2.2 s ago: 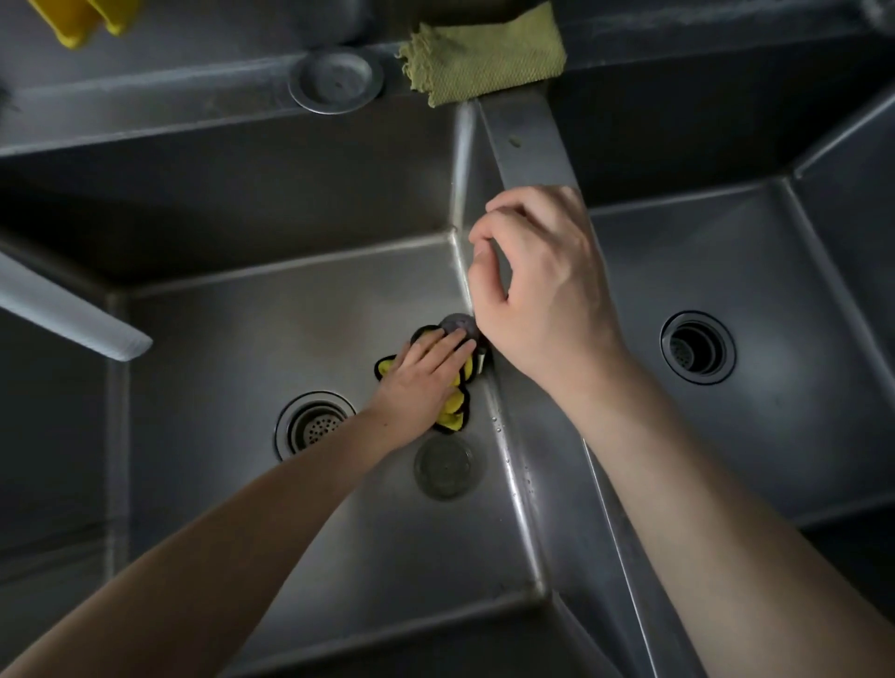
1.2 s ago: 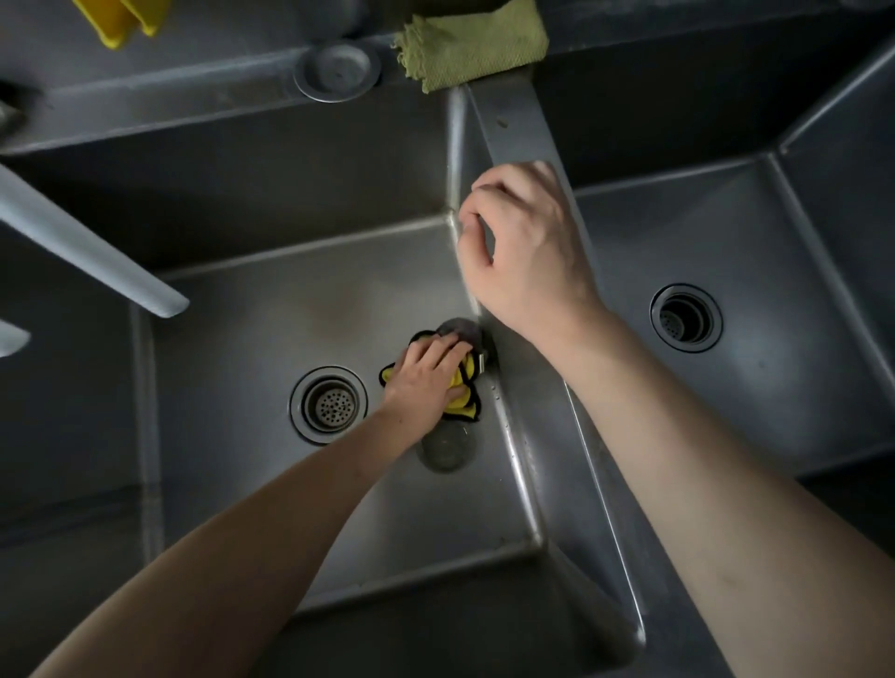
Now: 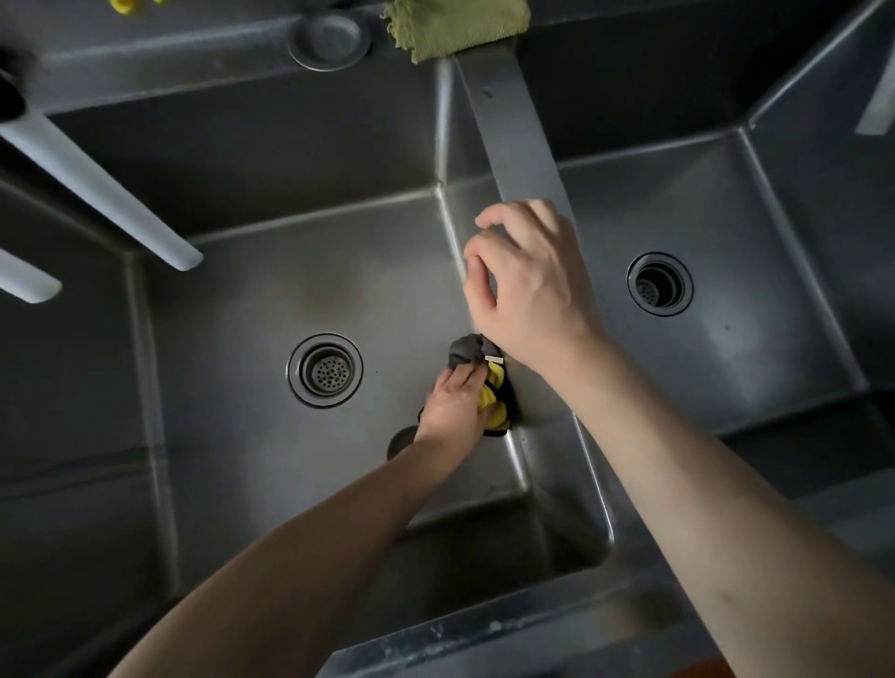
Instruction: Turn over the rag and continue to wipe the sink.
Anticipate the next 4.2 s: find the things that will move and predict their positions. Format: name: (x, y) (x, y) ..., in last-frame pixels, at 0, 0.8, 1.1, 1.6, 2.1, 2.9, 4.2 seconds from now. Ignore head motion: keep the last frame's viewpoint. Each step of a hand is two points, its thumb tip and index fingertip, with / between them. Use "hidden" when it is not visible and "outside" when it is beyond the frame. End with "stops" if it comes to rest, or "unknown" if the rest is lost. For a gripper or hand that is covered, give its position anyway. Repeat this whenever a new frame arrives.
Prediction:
yellow and dark gray rag: (478, 387) (421, 429) (452, 360) (475, 480) (453, 487) (512, 367) (545, 407)
left hand: (491, 404)/(482, 362) (399, 443)/(446, 407) (453, 373)/(450, 331) (459, 499)/(498, 477) (432, 502)/(469, 477) (505, 369)/(496, 348) (523, 383)/(520, 357)
right hand: (484, 255)/(486, 263) (487, 256)/(487, 263) (486, 258)/(489, 265) (487, 264)/(489, 271) (491, 260)/(487, 266) (575, 291)/(553, 271) (602, 293)/(573, 271)

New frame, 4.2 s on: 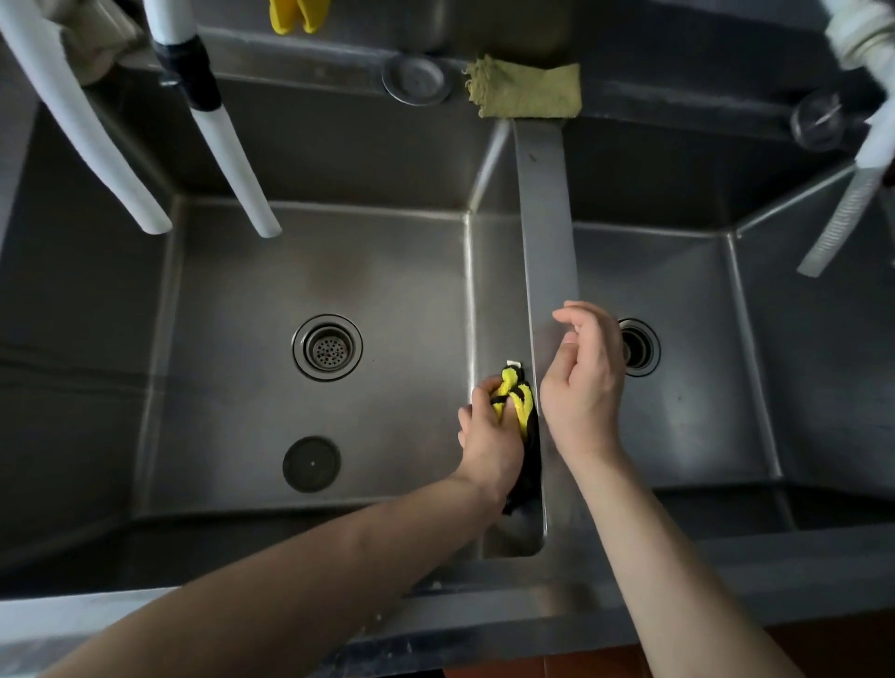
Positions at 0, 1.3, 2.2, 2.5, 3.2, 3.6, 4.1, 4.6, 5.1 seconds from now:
yellow and dark gray rag: (516, 422) (506, 262) (477, 263) (501, 191) (552, 253) (564, 479) (454, 544) (223, 457) (193, 426)
left hand: (504, 398)/(506, 376) (502, 245)/(500, 220) (469, 244)/(471, 241) (499, 181)/(493, 161) (559, 267)/(578, 241) (554, 513)/(607, 474) (442, 559)/(499, 520) (207, 469)/(221, 428) (180, 426)/(192, 394)
right hand: (584, 340)/(566, 317) (553, 268)/(544, 255) (558, 264)/(545, 251) (580, 282)/(565, 250) (648, 367)/(639, 327) (674, 446)/(666, 408) (556, 469)/(536, 438) (347, 446)/(334, 430) (327, 441)/(331, 432)

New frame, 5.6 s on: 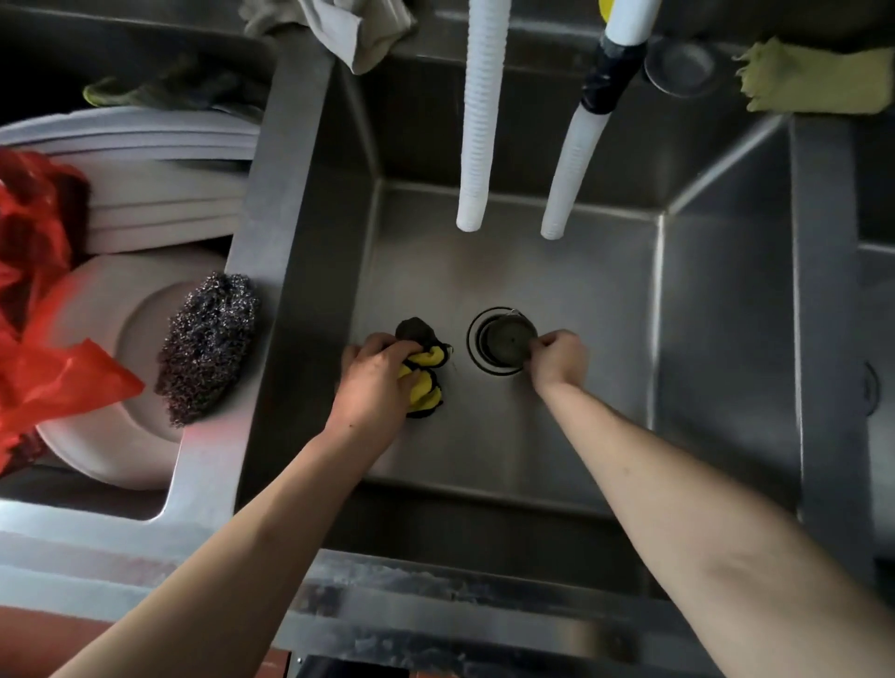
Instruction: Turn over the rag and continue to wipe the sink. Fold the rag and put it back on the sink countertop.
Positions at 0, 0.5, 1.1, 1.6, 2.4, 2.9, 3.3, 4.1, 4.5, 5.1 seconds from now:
yellow and dark gray rag: (420, 368) (424, 361) (438, 363) (518, 420) (784, 574) outside outside outside outside outside
left hand: (410, 368)/(416, 343) (417, 359)/(422, 335) (432, 361)/(434, 336) (510, 413)/(514, 378) (798, 541)/(808, 471) outside outside outside unknown
right hand: (536, 341)/(536, 346) (519, 340)/(531, 341) (531, 349)/(536, 346) (610, 391)/(602, 390) outside outside unknown

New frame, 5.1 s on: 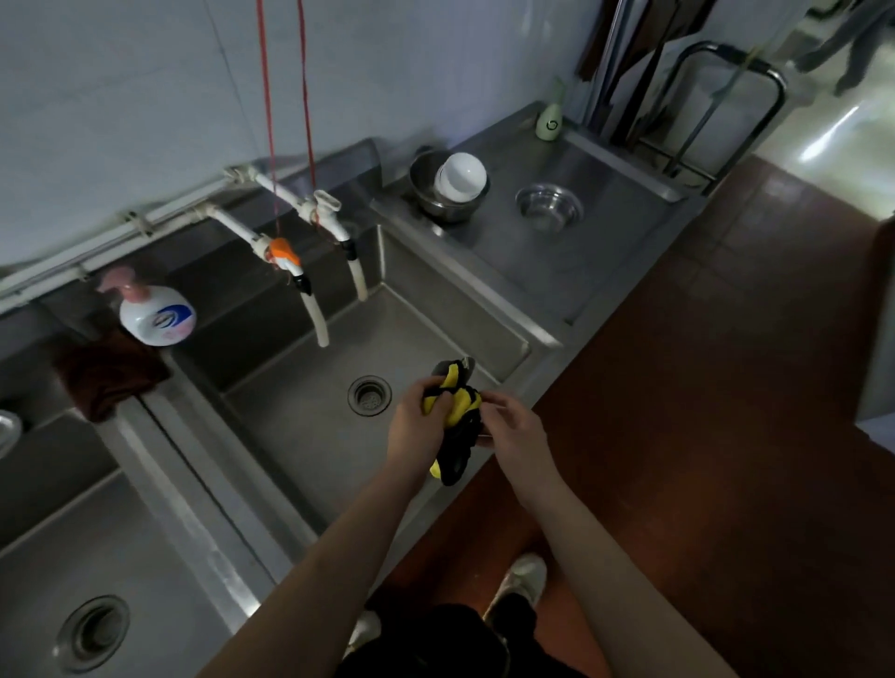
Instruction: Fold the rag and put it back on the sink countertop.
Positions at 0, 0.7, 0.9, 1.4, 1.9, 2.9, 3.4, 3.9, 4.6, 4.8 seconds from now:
yellow and dark gray rag: (454, 415) (607, 308) (608, 273) (596, 224) (578, 231) (575, 273) (571, 208) (564, 260) stops
left hand: (448, 394)/(448, 380) (592, 292)/(589, 283) (608, 262)/(573, 254) (587, 222)/(571, 221) (574, 231)/(560, 229) (562, 282)/(554, 279) (549, 218)/(545, 213) (579, 289)/(570, 286) (586, 279)/(573, 273) (612, 264)/(586, 255)
right hand: (484, 405)/(474, 398) (626, 296)/(617, 291) (629, 268)/(621, 263) (612, 202)/(605, 209) (579, 218)/(577, 224) (578, 255)/(577, 255) (592, 191)/(588, 187) (601, 256)/(594, 260) (585, 254)/(583, 257) (588, 248)/(593, 249)

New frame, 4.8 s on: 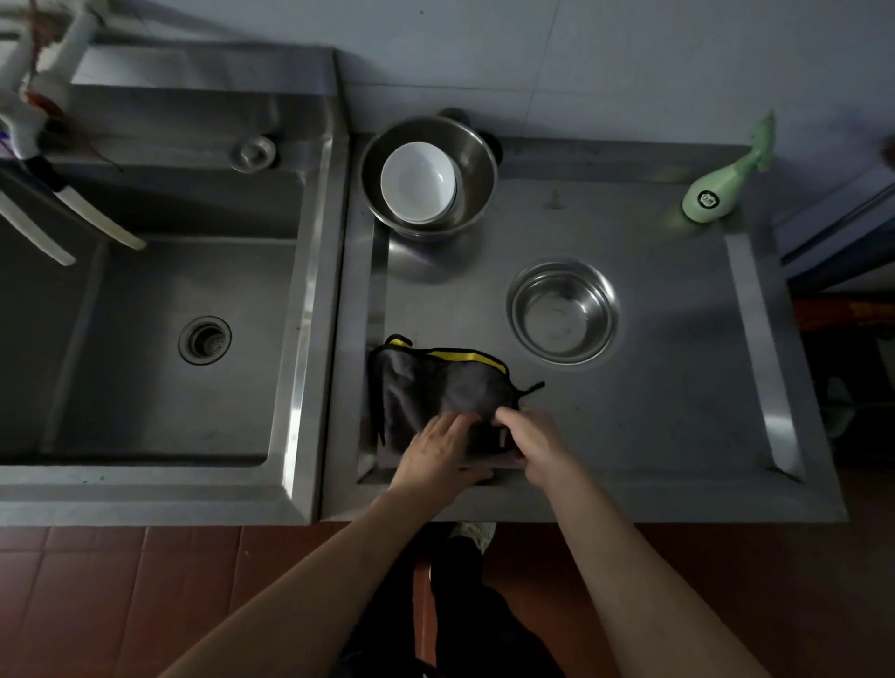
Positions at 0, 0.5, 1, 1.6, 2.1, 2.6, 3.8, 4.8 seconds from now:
yellow and dark gray rag: (445, 400) (443, 396) (452, 395) (453, 397) (455, 385) (398, 374) (404, 385) (427, 394)
left hand: (486, 471)/(476, 423) (481, 443)/(477, 447) (433, 394)/(433, 388) (396, 360)/(403, 346) (403, 366)/(395, 349) (470, 417)/(415, 397) (402, 416)/(383, 404) (375, 398)/(378, 376)
right hand: (493, 417)/(495, 426) (501, 367)/(503, 379) (506, 367)/(516, 364) (505, 362)/(513, 367) (510, 361)/(522, 363) (429, 342)/(422, 337) (376, 343)/(389, 333) (458, 367)/(477, 366)

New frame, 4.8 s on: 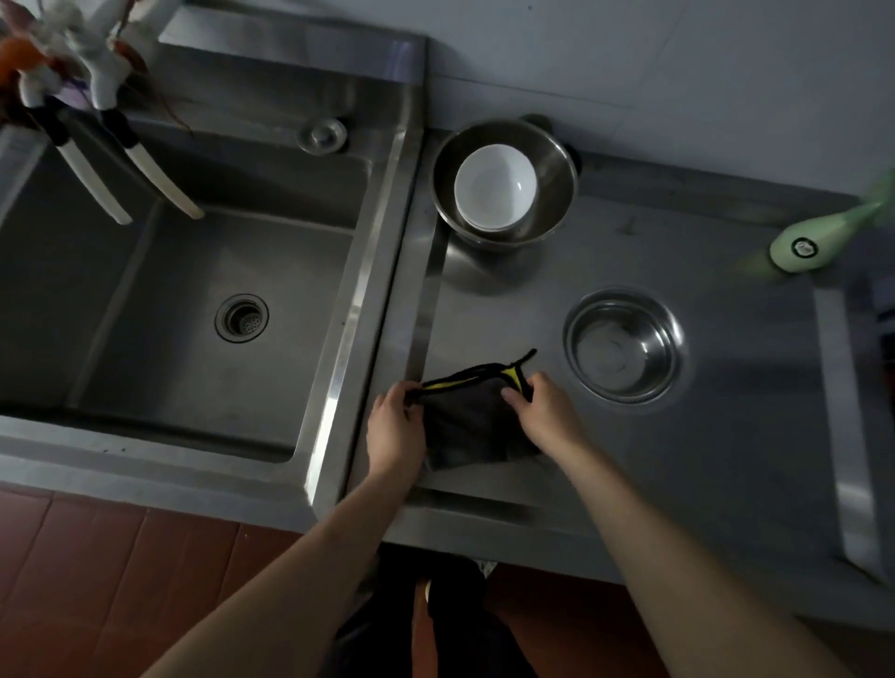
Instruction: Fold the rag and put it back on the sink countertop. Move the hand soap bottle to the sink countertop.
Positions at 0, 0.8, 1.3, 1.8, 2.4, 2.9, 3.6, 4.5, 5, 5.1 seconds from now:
left hand: (414, 410)/(420, 387) (437, 397)/(458, 383) (425, 383)/(425, 362) (420, 433)/(430, 390) (447, 433)/(456, 393) (444, 432)/(447, 392) (102, 423)/(131, 397) outside outside outside
right hand: (505, 390)/(525, 391) (496, 407)/(506, 364) (516, 393)/(528, 372) (512, 394)/(526, 387) (494, 431)/(506, 399) (502, 436)/(509, 398) (248, 423)/(257, 405) outside outside outside

